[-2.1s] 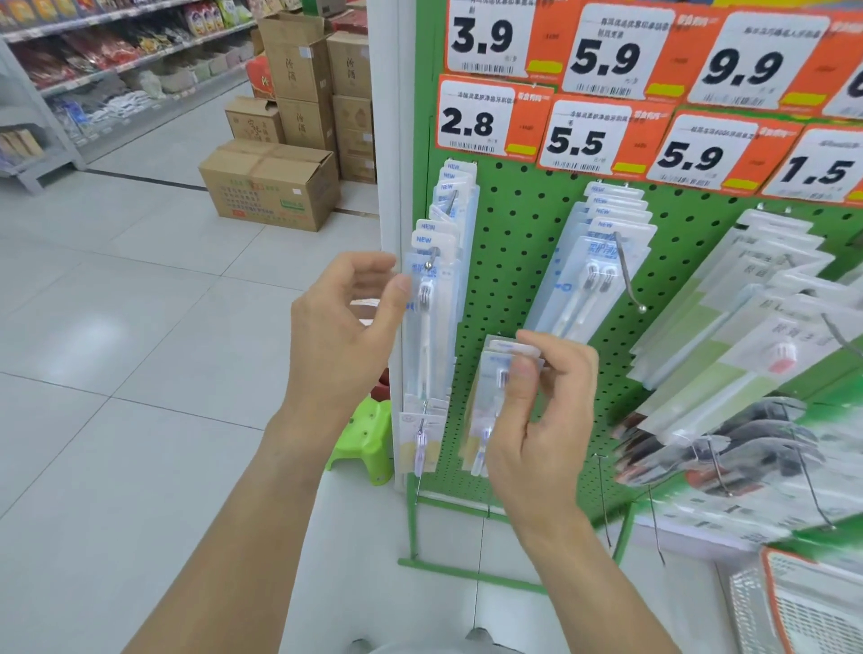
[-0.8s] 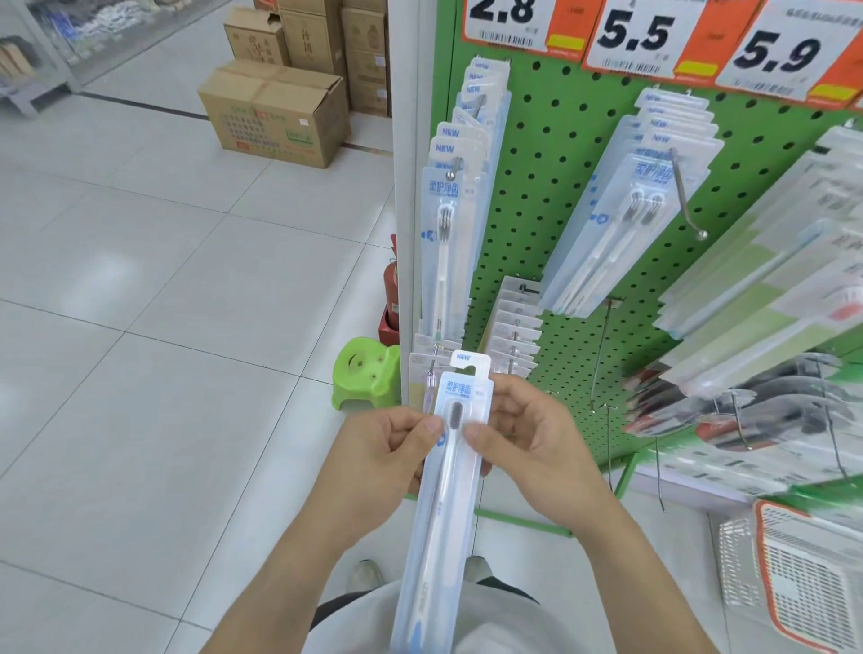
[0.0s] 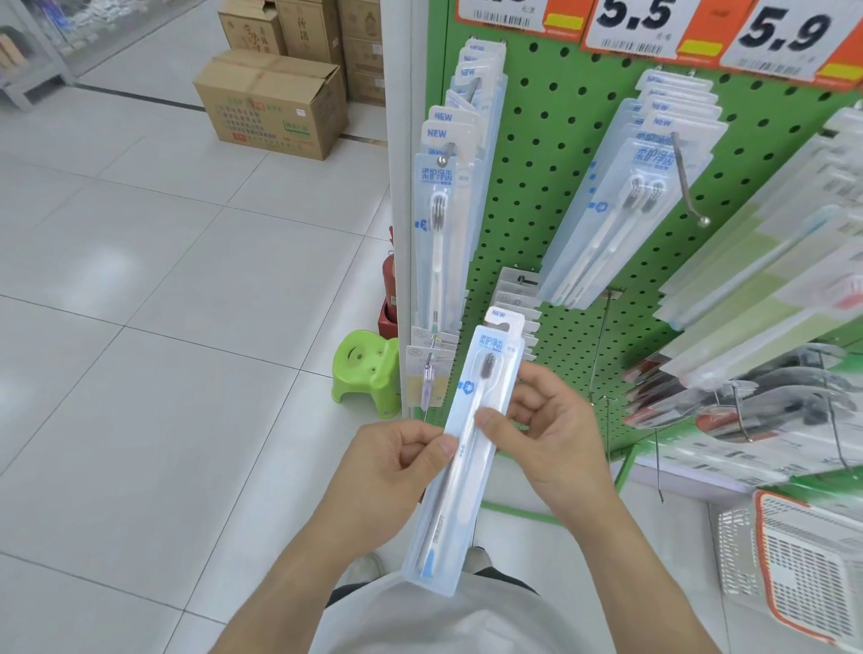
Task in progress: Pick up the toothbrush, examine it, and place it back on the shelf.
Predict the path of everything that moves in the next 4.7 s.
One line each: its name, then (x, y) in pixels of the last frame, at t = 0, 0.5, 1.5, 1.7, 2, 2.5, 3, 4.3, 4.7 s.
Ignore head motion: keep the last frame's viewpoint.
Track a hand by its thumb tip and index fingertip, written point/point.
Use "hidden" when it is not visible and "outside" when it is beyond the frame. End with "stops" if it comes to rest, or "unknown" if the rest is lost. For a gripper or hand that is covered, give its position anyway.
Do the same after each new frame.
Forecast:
toothbrush in light blue blister pack: (464, 452) (487, 427) (503, 406) (497, 407) (497, 423) (505, 460) (484, 451) (448, 449) (463, 388)
left hand: (455, 433)/(462, 451) (446, 457)/(467, 453) (470, 486)/(484, 441) (479, 507)/(461, 413) (460, 501)/(461, 443) (438, 510)/(461, 469) (425, 495)/(442, 461) (469, 459)/(505, 390) (462, 411)/(494, 369)
right hand: (476, 413)/(488, 373) (506, 396)/(497, 391) (527, 394)/(525, 381) (508, 414)/(518, 383) (515, 406)/(522, 398) (592, 378)/(602, 381) (491, 432)/(587, 367) (514, 397)/(512, 411) (479, 408)/(497, 363)

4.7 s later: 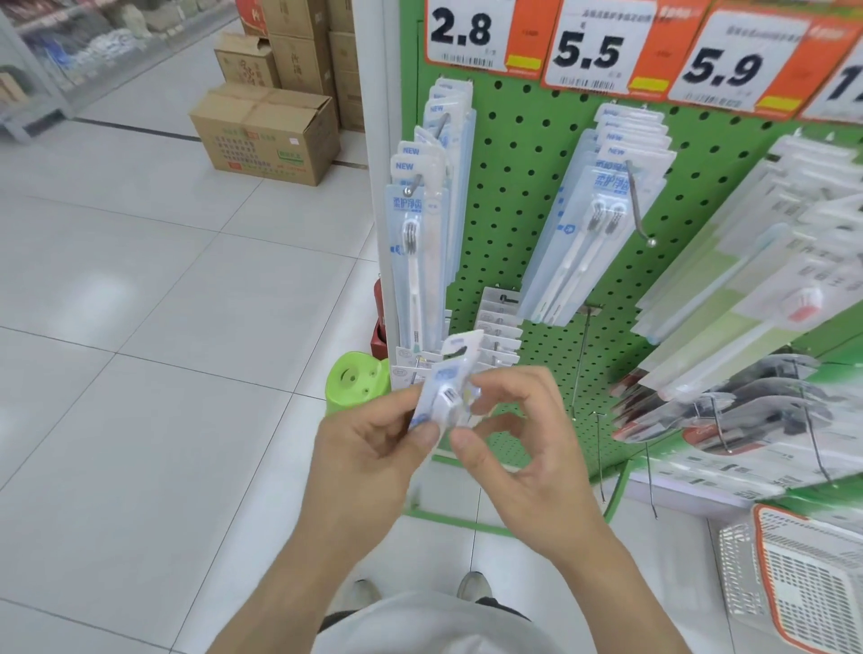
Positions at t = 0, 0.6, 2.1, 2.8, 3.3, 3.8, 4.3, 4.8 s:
toothbrush in light blue blister pack: (437, 405) (411, 322) (418, 289) (415, 277) stops
toothbrush in light blue blister pack: hidden hidden (456, 212) (474, 218) (452, 392) (447, 534) (444, 523) (435, 519)
left hand: (439, 428)/(465, 386) (421, 288)/(381, 192) (427, 181)/(400, 126) (438, 185)/(387, 121) (433, 355)/(444, 328) (441, 437)/(460, 436) (448, 470)/(455, 466) (426, 503)/(439, 507)
right hand: (454, 424)/(470, 379) (436, 292)/(453, 245) (454, 125)/(446, 102) (507, 148)/(501, 127) (494, 306)/(486, 286) (472, 417)/(469, 410) (460, 449)/(460, 403) (444, 483)/(442, 422)

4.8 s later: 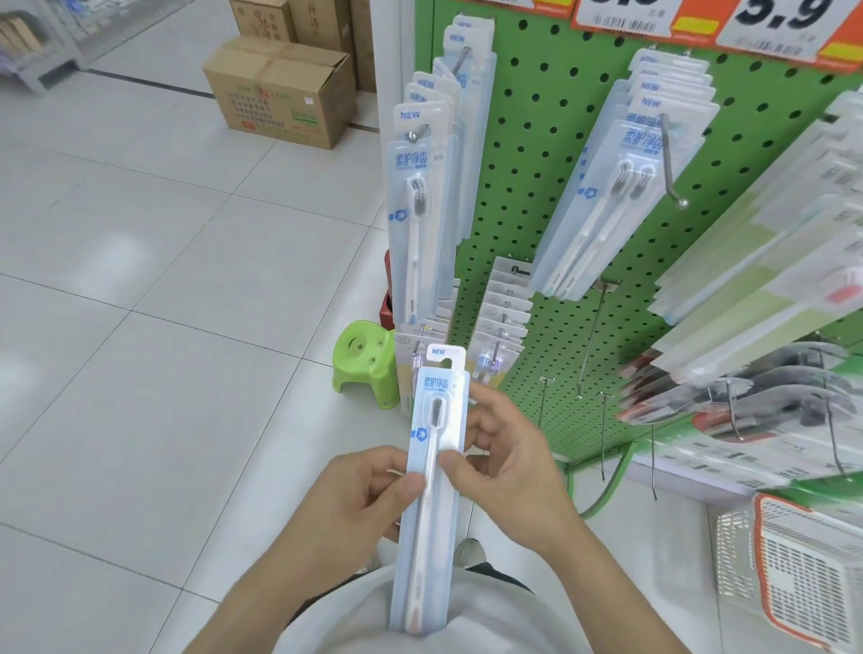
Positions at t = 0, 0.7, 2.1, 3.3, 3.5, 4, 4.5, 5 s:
toothbrush in light blue blister pack: (429, 488) (448, 457) (472, 406) (483, 418) (475, 427) (435, 437) (455, 414) (468, 358)
left hand: (421, 472)/(434, 477) (425, 486)/(426, 514) (436, 509)/(436, 455) (418, 452)/(419, 446) (434, 462)/(410, 471) (482, 469)/(451, 391) (452, 432)/(462, 442) (468, 417)/(461, 415)
right hand: (440, 453)/(441, 392) (453, 461)/(460, 425) (462, 439)/(473, 402) (511, 374)/(587, 338) (478, 399)/(559, 342) (511, 376)/(529, 378) (470, 419)/(481, 399) (458, 320)/(478, 296)

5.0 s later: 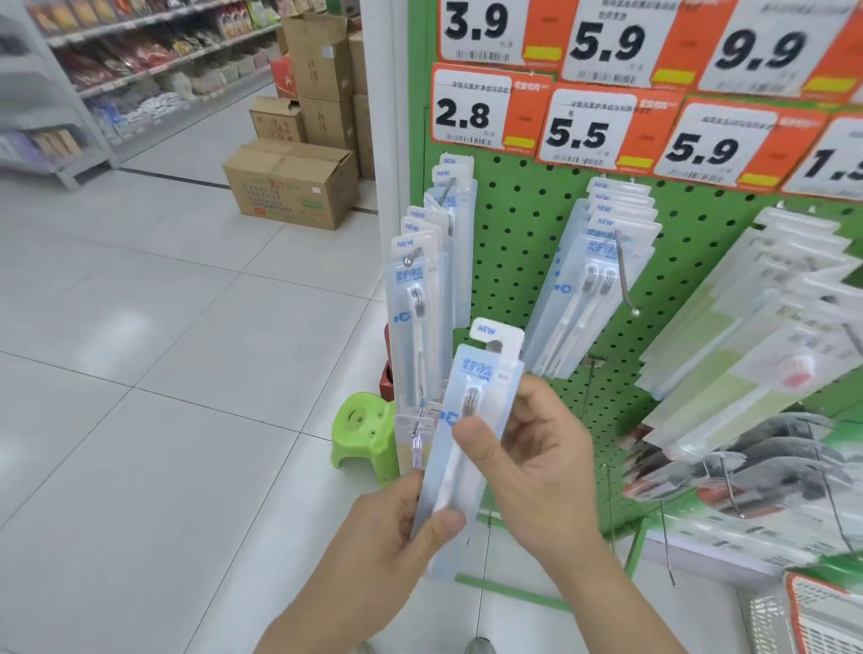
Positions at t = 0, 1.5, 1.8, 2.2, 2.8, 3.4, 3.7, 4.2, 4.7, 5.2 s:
toothbrush in light blue blister pack: (461, 448) (413, 331) (414, 328) (411, 323) (418, 316) stops
toothbrush in light blue blister pack: hidden hidden hidden (459, 265) (489, 311) (472, 393) (454, 495) (449, 553) (449, 545) (439, 519)
left hand: (464, 504)/(459, 500) (435, 305)/(384, 232) (439, 298)/(385, 224) (439, 287)/(391, 222) (445, 279)/(398, 216) (431, 405)/(405, 352) (432, 415)/(449, 411) (433, 460)/(447, 445) (436, 512)/(443, 479) (421, 527)/(427, 469)
right hand: (450, 417)/(468, 392) (474, 251)/(468, 232) (469, 204)/(481, 176) (468, 190)/(474, 194) (507, 260)/(503, 237) (492, 342)/(486, 324) (455, 410)/(456, 411) (464, 463)/(455, 437) (456, 507)/(455, 475) (444, 544)/(437, 478)

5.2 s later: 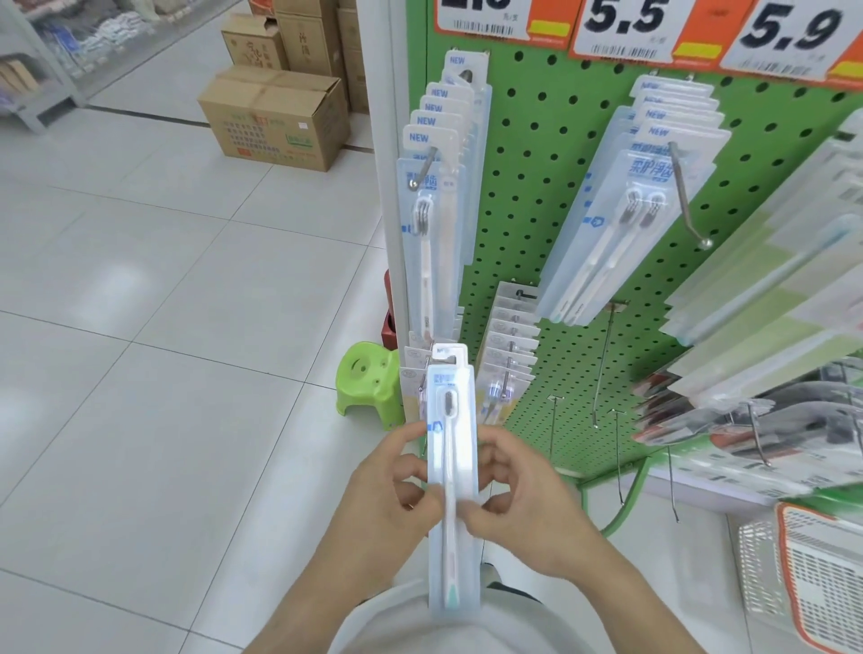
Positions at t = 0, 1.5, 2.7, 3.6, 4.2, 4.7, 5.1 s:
toothbrush in light blue blister pack: (452, 479) (509, 434) (504, 467) (500, 447) (509, 463) (460, 489) (436, 478)
left hand: (433, 486)/(437, 427) (472, 518)/(472, 506) (487, 516)/(486, 463) (444, 482)/(437, 447) (455, 520)/(430, 490) (475, 456)/(429, 511) (481, 468)/(493, 417)
right hand: (457, 503)/(450, 437) (509, 439)/(514, 421) (548, 414)/(550, 383) (569, 386)/(570, 384) (569, 397)/(569, 395) (488, 456)/(507, 422) (513, 424)/(507, 424)

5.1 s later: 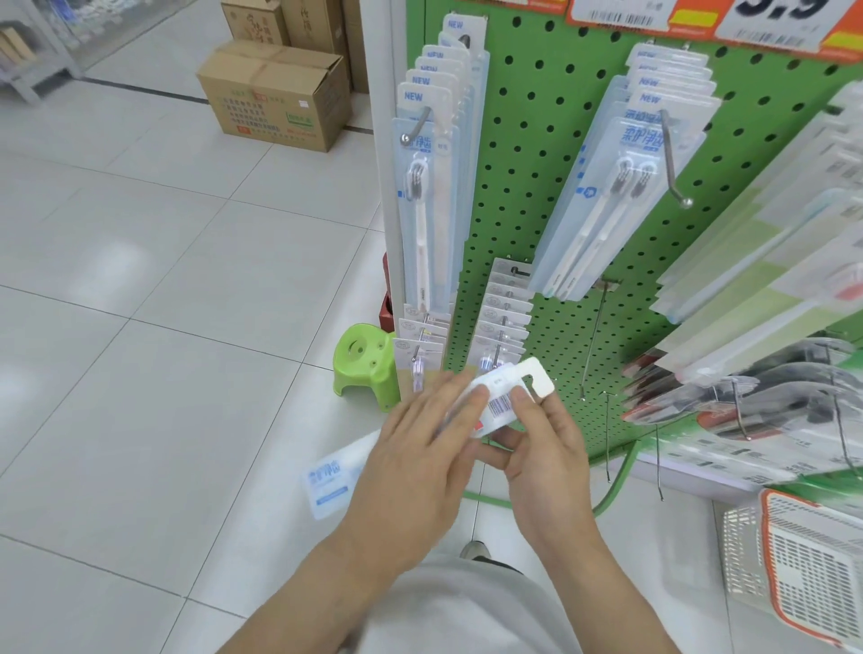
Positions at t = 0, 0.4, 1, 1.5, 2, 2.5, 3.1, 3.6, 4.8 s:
toothbrush in light blue blister pack: (425, 440) (463, 411) (472, 351) (423, 279) (412, 275) (415, 253) (416, 215) (414, 211) (428, 204)
toothbrush in light blue blister pack: hidden hidden hidden hidden hidden (463, 110) (463, 110) (460, 129) (508, 80)
left hand: (469, 431)/(481, 383) (437, 422)/(461, 399) (439, 366)/(440, 415) (406, 302)/(399, 250) (410, 294)/(371, 217) (431, 238)/(377, 160) (439, 152)/(400, 99) (443, 151)/(403, 96) (453, 128)/(415, 66)
right hand: (502, 390)/(495, 390) (478, 421)/(515, 370) (461, 337)/(512, 253) (389, 241)/(440, 126) (389, 228)/(428, 121) (406, 207)/(435, 116) (520, 43)/(497, 23) (483, 29)/(475, 20) (590, 20)/outside

